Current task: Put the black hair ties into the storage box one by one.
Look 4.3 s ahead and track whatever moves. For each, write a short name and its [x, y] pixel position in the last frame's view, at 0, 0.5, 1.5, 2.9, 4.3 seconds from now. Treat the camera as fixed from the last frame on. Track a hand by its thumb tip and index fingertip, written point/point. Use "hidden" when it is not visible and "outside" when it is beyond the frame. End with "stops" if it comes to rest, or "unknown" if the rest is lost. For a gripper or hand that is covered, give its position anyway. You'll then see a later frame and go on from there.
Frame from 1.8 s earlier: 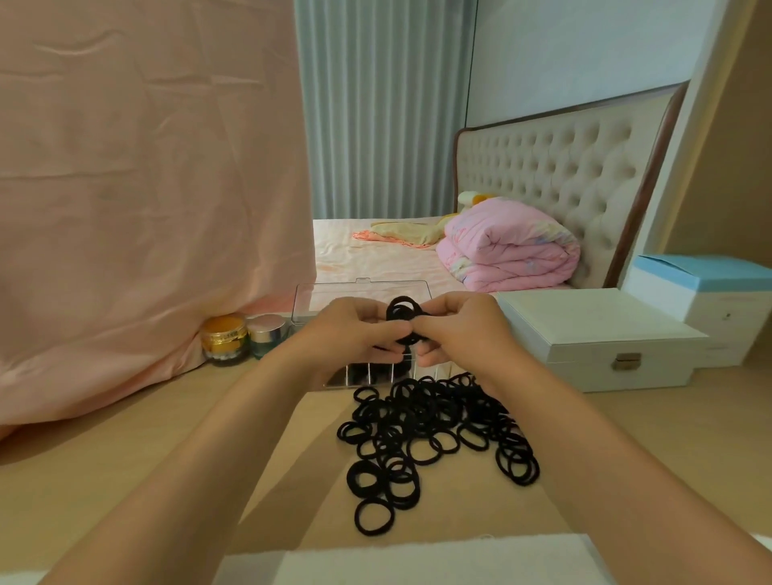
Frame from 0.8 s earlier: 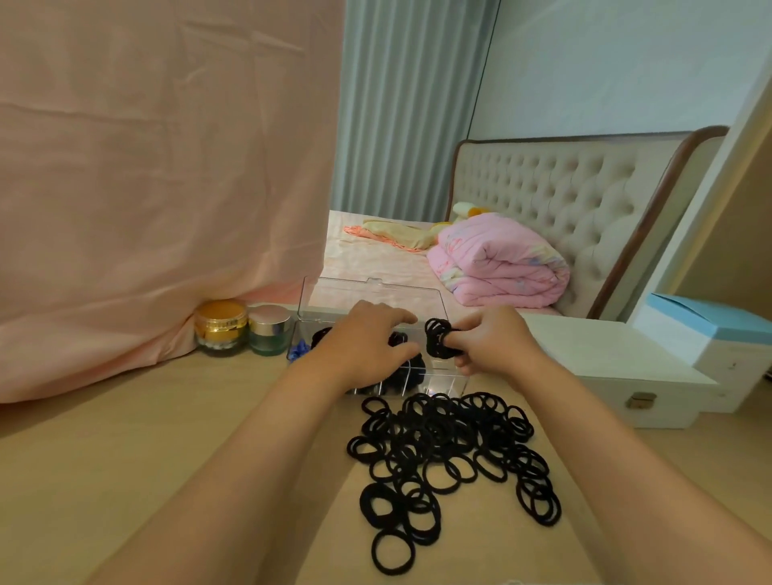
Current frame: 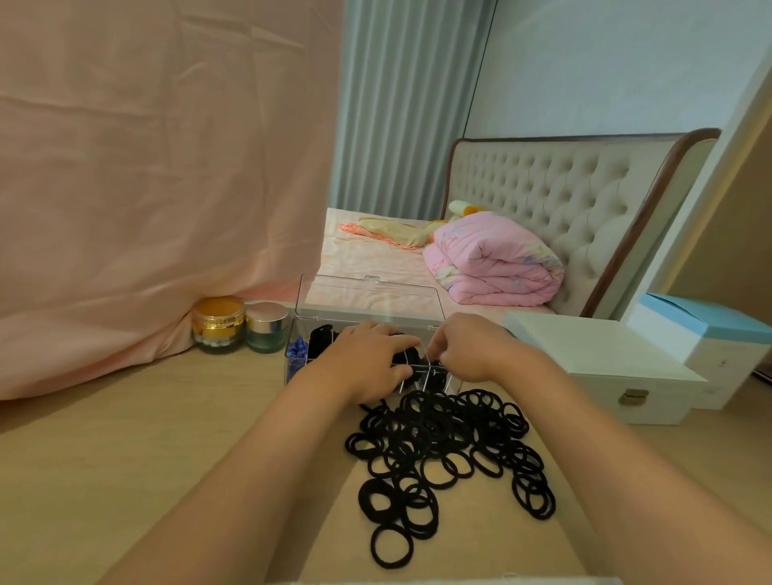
bunch of black hair ties: hidden hidden [427, 433] [424, 418] [399, 390]
left hand: [413, 363]/[421, 330] [436, 373]/[441, 377] [352, 378]/[364, 383] [354, 393]/[358, 403] [394, 382]/[405, 387]
right hand: [450, 354]/[422, 361] [462, 388]/[440, 388] [422, 434]/[405, 427] [413, 410]/[403, 413] [396, 380]/[393, 381]

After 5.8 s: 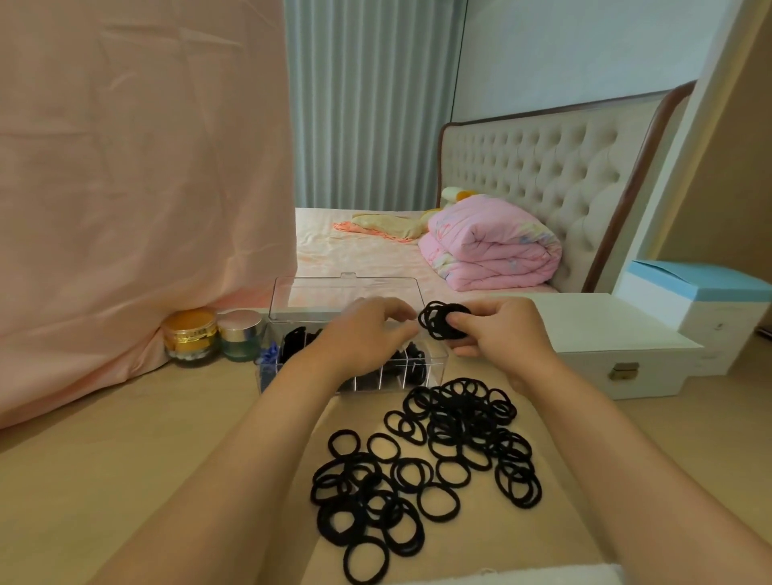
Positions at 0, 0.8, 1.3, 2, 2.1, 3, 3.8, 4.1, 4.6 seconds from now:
bunch of black hair ties: [443, 321] [426, 340] [431, 345] hidden hidden [423, 360] stops
bunch of black hair ties: hidden hidden hidden hidden hidden [462, 437] [462, 437] [394, 423] [398, 413]
left hand: [419, 317]/[420, 310] [419, 356]/[418, 310] [420, 354]/[429, 317] [423, 364]/[430, 329] [424, 365]/[429, 328] [431, 426]/[431, 406] [384, 415]/[379, 407] [382, 431]/[391, 405] [383, 399]/[403, 378]
right hand: [449, 318]/[445, 312] [438, 337]/[434, 335] [444, 322]/[421, 325] [436, 351]/[416, 351] [436, 356]/[415, 354] [478, 418]/[424, 392] [440, 418]/[410, 371] [401, 436]/[386, 399] [404, 417]/[406, 422]

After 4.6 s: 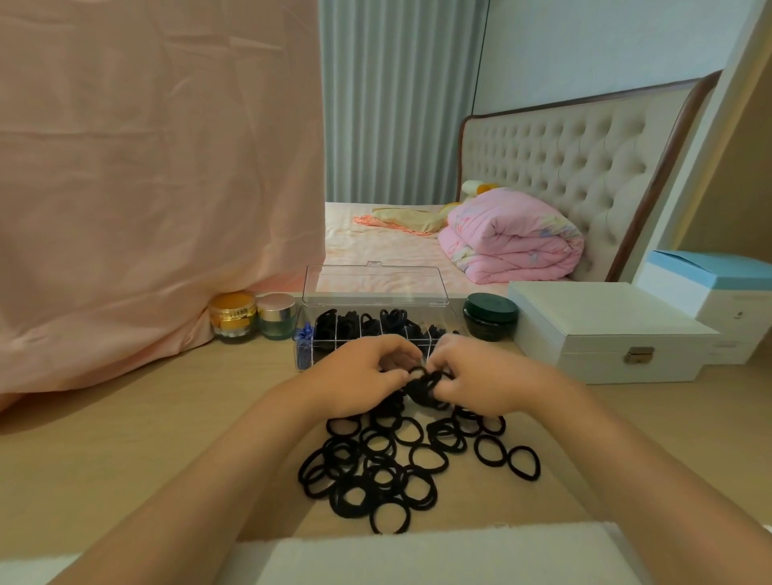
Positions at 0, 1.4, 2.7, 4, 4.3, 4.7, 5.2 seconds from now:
bunch of black hair ties: [421, 386] [411, 363] [414, 360] [403, 320] [396, 323] [386, 318] [394, 323]
left hand: [408, 372]/[427, 354] [409, 359]/[415, 353] [406, 364]/[417, 350] [400, 325]/[407, 318] [406, 325]/[409, 306] [406, 329]/[404, 302] [396, 319]/[400, 288]
right hand: [427, 388]/[429, 394] [413, 365]/[411, 356] [412, 349]/[407, 353] [407, 313]/[412, 309] [415, 314]/[416, 310] [412, 338]/[399, 335] [435, 316]/[413, 307]

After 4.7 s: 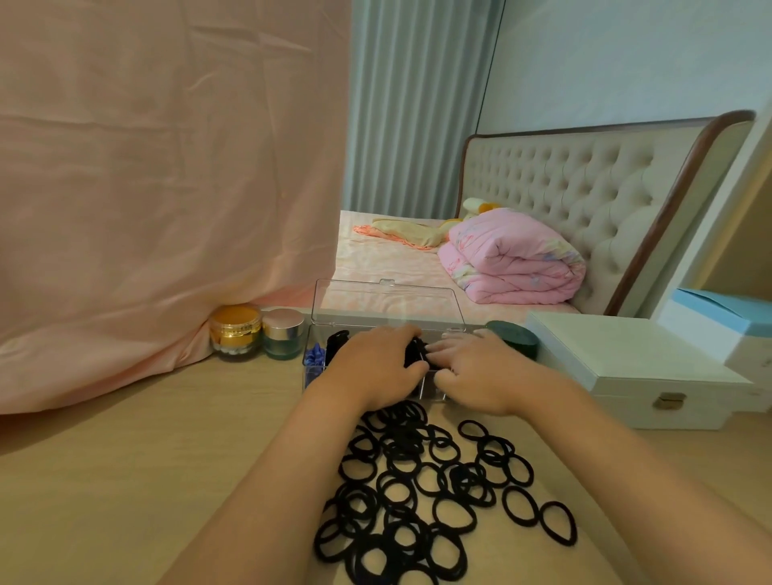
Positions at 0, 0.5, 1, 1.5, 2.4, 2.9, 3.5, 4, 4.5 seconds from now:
bunch of black hair ties: [417, 353] [436, 365] [436, 365] [436, 365] [436, 365] [436, 365] [436, 365] hidden hidden
bunch of black hair ties: [401, 419] [401, 419] [386, 428] [393, 442] [410, 411] [414, 416] [481, 333] [441, 351] [451, 349]
left hand: [426, 359]/[423, 327] [419, 349]/[423, 315] [374, 429]/[391, 397] [380, 432]/[401, 421] [407, 400]/[412, 403] [399, 418]/[406, 403] [430, 333]/[437, 319] [430, 346]/[438, 323] [433, 334]/[441, 337]
right hand: [433, 370]/[416, 363] [462, 349]/[435, 336] [400, 440]/[378, 398] [402, 441]/[378, 422] [403, 406]/[404, 394] [410, 421]/[404, 416] [479, 335]/[480, 339] [453, 350]/[460, 352] [458, 347]/[454, 337]

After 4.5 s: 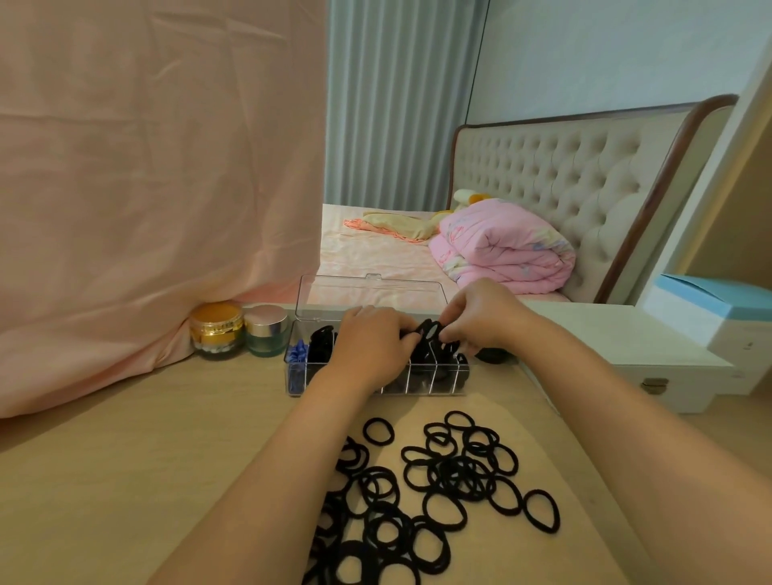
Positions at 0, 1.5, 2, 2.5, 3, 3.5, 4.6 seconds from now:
bunch of black hair ties: [434, 341] [417, 358] stops
black hair tie: hidden [404, 311] [434, 315] [423, 344] hidden hidden hidden
left hand: [417, 326]/[426, 329] [407, 301]/[409, 301] [430, 300]/[429, 300] [410, 366]/[409, 340] [408, 376]/[384, 381] [418, 370]/[408, 356] [419, 369]/[411, 350]
right hand: [442, 339]/[439, 328] [436, 346]/[421, 352] [436, 305]/[434, 305] [435, 345]/[424, 355] [430, 360]/[408, 353] [429, 343]/[411, 354] [412, 361]/[407, 345]

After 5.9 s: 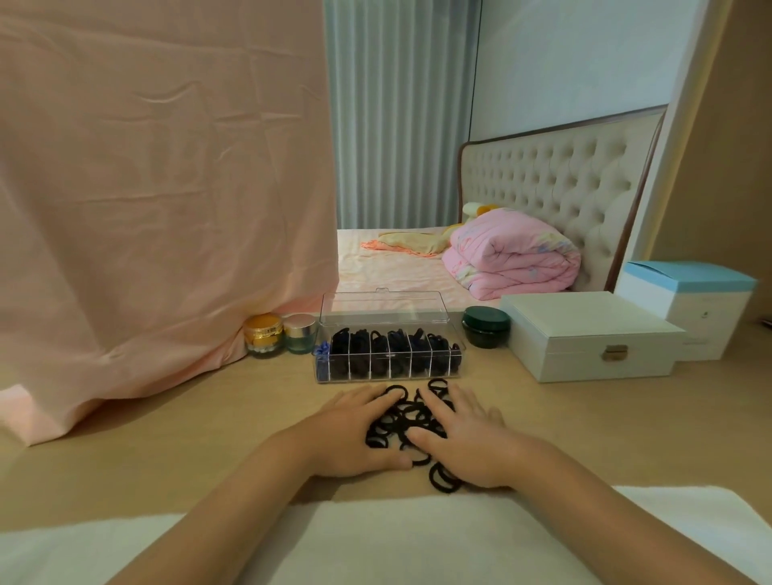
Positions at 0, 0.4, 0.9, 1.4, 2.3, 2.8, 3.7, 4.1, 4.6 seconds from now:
bunch of black hair ties: hidden hidden [400, 444] [398, 387] [336, 365] [367, 374] [326, 367] [346, 379] [360, 378]
pile of loose black hair ties: [408, 427] [348, 435] stops
left hand: [415, 460]/[405, 383] [394, 405]/[399, 397] [407, 434]/[406, 426] [401, 385]/[405, 378] [336, 361]/[343, 360] [368, 374]/[377, 366] [331, 363]/[333, 360] [356, 378]/[354, 369] [365, 378]/[371, 370]
right hand: [409, 426]/[420, 380] [447, 426]/[437, 424] [445, 465]/[447, 459] [401, 384]/[396, 384] [381, 418]/[384, 414] [367, 371]/[366, 385] [371, 395]/[383, 399] [350, 366]/[348, 388] [365, 367]/[368, 387]

